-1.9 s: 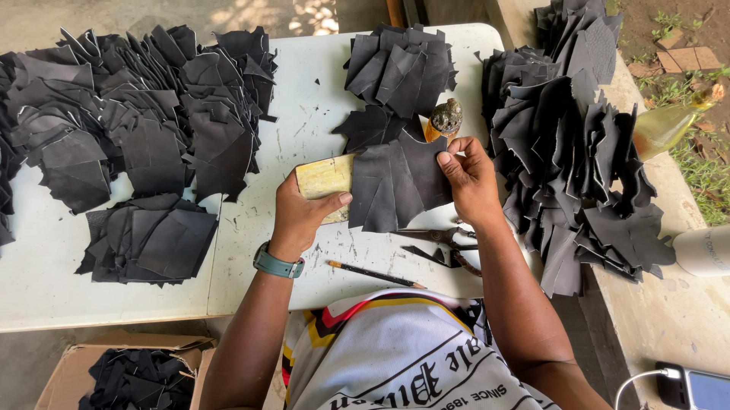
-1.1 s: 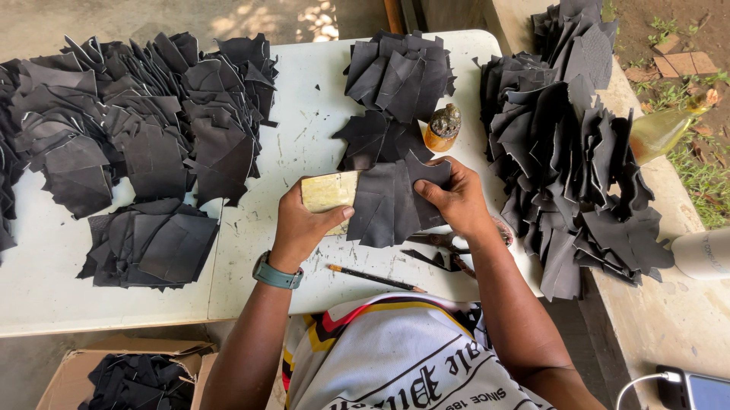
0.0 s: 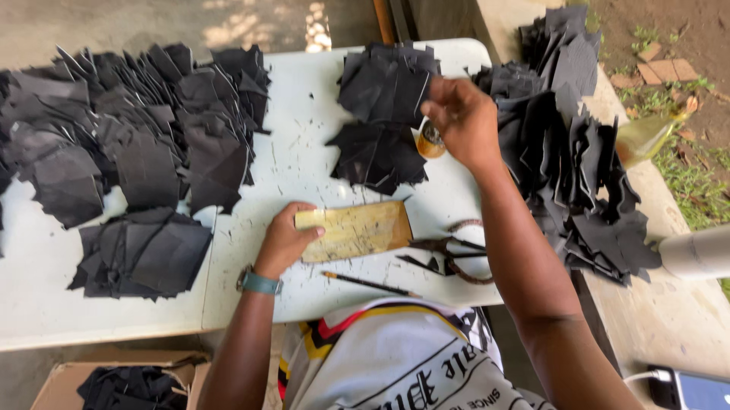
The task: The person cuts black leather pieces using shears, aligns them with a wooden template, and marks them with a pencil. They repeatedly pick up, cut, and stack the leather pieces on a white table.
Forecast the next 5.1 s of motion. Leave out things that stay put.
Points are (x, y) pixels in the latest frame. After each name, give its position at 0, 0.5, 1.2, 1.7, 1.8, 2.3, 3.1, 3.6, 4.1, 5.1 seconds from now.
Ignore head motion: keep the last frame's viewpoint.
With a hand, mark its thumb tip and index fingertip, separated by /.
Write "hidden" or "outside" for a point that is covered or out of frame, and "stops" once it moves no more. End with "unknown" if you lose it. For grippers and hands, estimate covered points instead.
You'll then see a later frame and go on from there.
yellowish wooden template: (355, 230) (353, 219) (353, 219) (341, 205) (340, 202) (329, 205) (329, 205) (331, 199) (329, 200) (354, 213)
rounded black leather piece with pointed tip: hidden hidden (313, 172) (293, 187) (293, 187) (293, 187) (293, 187) (296, 172) (296, 176) (327, 172)
black pencil: (370, 284) (370, 284) (370, 284) (370, 284) (370, 284) (370, 284) (333, 253) (342, 254) stops
large metal shears: (445, 247) (445, 247) (438, 233) (481, 233) stops
thin black leather offcut: (420, 263) (420, 263) (420, 263) (420, 263) (420, 263) (418, 245) (440, 275) (442, 284) (442, 276) (442, 276)
left hand: (322, 229)/(314, 210) (371, 162)/(352, 137) (306, 199)/(299, 187) (353, 227)/(346, 212) (343, 218)/(337, 204) (413, 259)/(415, 245) (348, 266)/(355, 255) (314, 204)/(285, 156) (301, 200)/(281, 164) (329, 210)/(309, 170)
right hand: (426, 105)/(438, 87) (379, 205)/(375, 177) (429, 230)/(428, 213) (410, 192)/(399, 183) (408, 191)/(405, 185) (456, 203)/(453, 203) (430, 257)/(433, 247) (431, 282)/(430, 269) (376, 206)/(387, 194) (374, 212)/(378, 166)

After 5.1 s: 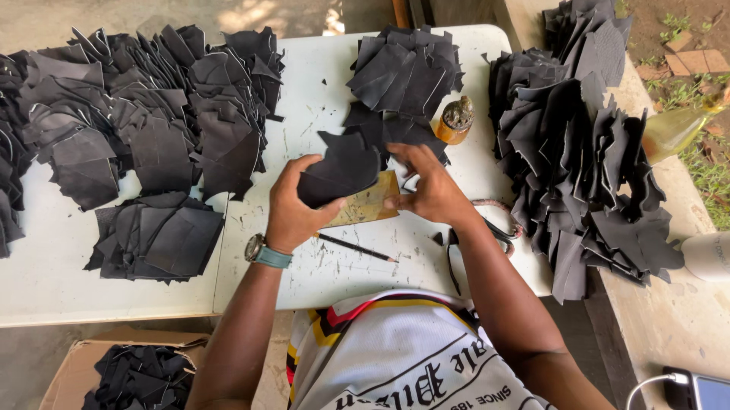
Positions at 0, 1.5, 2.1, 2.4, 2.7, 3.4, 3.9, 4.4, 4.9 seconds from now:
yellowish wooden template: (365, 203) (391, 188) (356, 213) (355, 186) (349, 180) (350, 185) (345, 178) (344, 178) (347, 155)
rectangular black leather piece: (342, 173) (367, 190) (385, 186) (390, 179) (405, 175) (403, 179) (399, 178) (398, 179) (412, 167)
rounded black leather piece with pointed tip: (340, 159) (293, 142) stops
left hand: (340, 199)/(320, 158) (353, 189)/(347, 187) (371, 184)/(362, 184) (355, 180)/(343, 173) (302, 176)/(287, 163) (315, 188)/(310, 174) (377, 222)/(353, 176) (387, 228)/(369, 190) (394, 186)/(388, 175)
right hand: (385, 202)/(390, 155) (396, 182)/(390, 163) (406, 180)/(391, 168) (404, 184)/(398, 162) (417, 180)/(416, 156) (416, 186)/(413, 139) (413, 184)/(410, 145) (412, 183)/(405, 157) (420, 174)/(421, 150)

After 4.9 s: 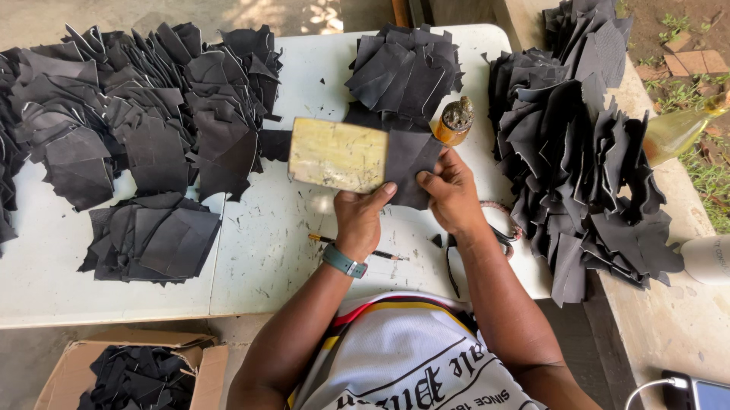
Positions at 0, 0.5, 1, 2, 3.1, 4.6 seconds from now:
yellowish wooden template: (346, 156) (407, 117) (392, 130) (334, 177) (334, 178) (333, 185)
rectangular black leather piece: (411, 167) (459, 151) (445, 157) (421, 173) stops
rounded black leather piece with pointed tip: (275, 145) (301, 143) (285, 135) (372, 163) (377, 159) (374, 167)
left hand: (393, 187)/(387, 175) (322, 160)/(306, 141) (273, 121)/(274, 114) (349, 134)/(349, 132) (355, 129)/(355, 125) (365, 125)/(358, 126)
right hand: (419, 175)/(419, 151) (457, 154)/(461, 139) (445, 160)/(447, 142) (419, 177)/(417, 156) stops

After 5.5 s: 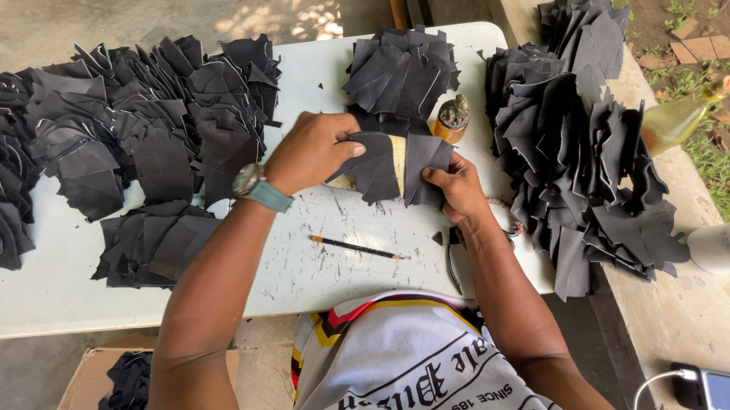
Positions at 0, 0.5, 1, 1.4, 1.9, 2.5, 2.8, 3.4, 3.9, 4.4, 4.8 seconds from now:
yellowish wooden template: (395, 162) (329, 194) (330, 195) (337, 191) (331, 194) (332, 193) (331, 194) (325, 208) (331, 196) stops
rectangular black leather piece: (427, 170) (419, 177) (418, 178) (419, 177) (417, 179) (417, 179) (417, 179) (411, 191) (416, 199) (421, 204) (425, 203)
rounded black leather piece with pointed tip: (371, 165) (367, 172) (368, 173) (356, 172) (366, 175) (367, 173) (367, 174) (365, 190) (372, 196) (372, 187) (370, 184)
left hand: (361, 149)/(355, 140) (366, 132)/(360, 133) (368, 133)/(363, 133) (358, 131)/(355, 131) (365, 135)/(361, 135) (367, 133)/(363, 133) (367, 132)/(364, 132) (368, 150)/(364, 155) (377, 157)/(372, 159) (316, 157)/(359, 154) (382, 205)/(384, 186)
right hand: (424, 173)/(420, 155) (418, 181)/(412, 161) (416, 183)/(411, 161) (417, 180)/(413, 159) (415, 182)/(410, 159) (415, 182)/(410, 160) (414, 182)/(409, 161) (409, 195)/(403, 178) (415, 201)/(432, 169) (415, 194)/(422, 174) (416, 198)/(422, 173)

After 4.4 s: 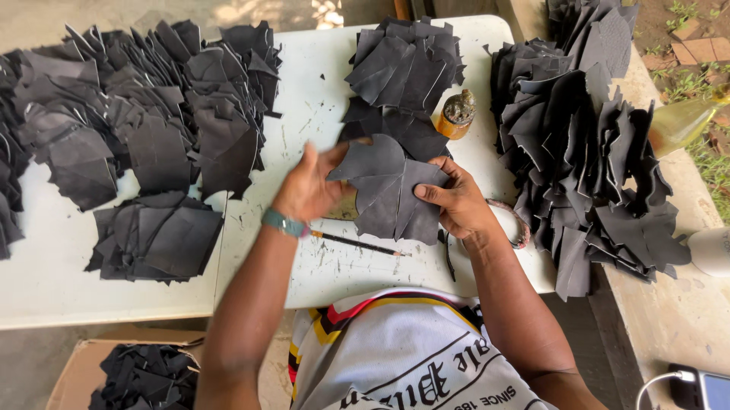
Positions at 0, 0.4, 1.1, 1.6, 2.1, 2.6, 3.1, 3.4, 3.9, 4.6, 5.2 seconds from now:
rectangular black leather piece: (422, 200) (426, 199) (429, 194) (437, 194) (429, 214) (430, 221) (430, 215) (427, 217) (426, 216) (423, 208) (430, 219)
rounded black leather piece with pointed tip: (373, 182) (371, 179) (374, 174) (382, 173) (380, 201) (384, 205) (383, 203) (381, 203) (383, 202) (387, 196) (380, 205)
left hand: (317, 150)/(361, 148) (383, 200)/(385, 181) (394, 196)/(389, 177) (392, 202)/(395, 182) (384, 198)/(395, 181) (398, 194)/(398, 180) (400, 196)/(397, 181) (399, 194)/(395, 175) (398, 189)/(392, 179) (403, 197)/(396, 189) (392, 213)/(393, 187)
right hand: (416, 190)/(424, 170) (417, 194)/(424, 168) (408, 200)/(413, 175) (416, 202)/(420, 171) (421, 216)/(428, 175) (417, 205)/(429, 193) (413, 203)/(422, 186) (413, 203)/(417, 187) (418, 190)/(415, 185) (415, 195)/(416, 189) (419, 204)/(419, 176)

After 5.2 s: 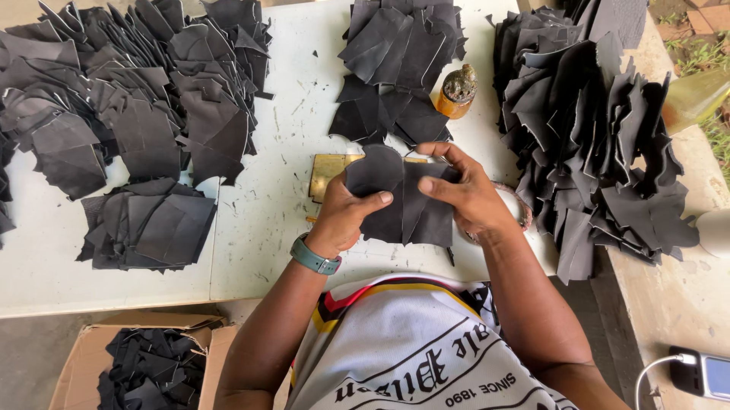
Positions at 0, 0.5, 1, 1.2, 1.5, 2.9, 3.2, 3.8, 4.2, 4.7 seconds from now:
rectangular black leather piece: (429, 203) (430, 190) (436, 186) (445, 195) (429, 191) (430, 163) (432, 163) (419, 176) (434, 165) (432, 158)
rounded black leather piece with pointed tip: (378, 189) (374, 181) (372, 175) (372, 181) (375, 170) (367, 147) (367, 146) (368, 153) (370, 148) (368, 145)
left hand: (390, 197)/(391, 170) (386, 203)/(380, 163) (394, 198)/(392, 181) (400, 200)/(393, 187) (397, 196)/(391, 183) (389, 200)/(393, 185) (390, 193)/(393, 178) (390, 199)/(386, 181) (395, 200)/(397, 178) (394, 207)/(388, 177)
right hand: (418, 187)/(417, 158) (415, 200)/(413, 178) (412, 197)/(413, 175) (416, 202)/(423, 194) (409, 199)/(422, 189) (415, 203)/(410, 185) (411, 197)/(405, 184) (405, 209)/(410, 212) (418, 196)/(412, 182) (417, 205)/(412, 180)

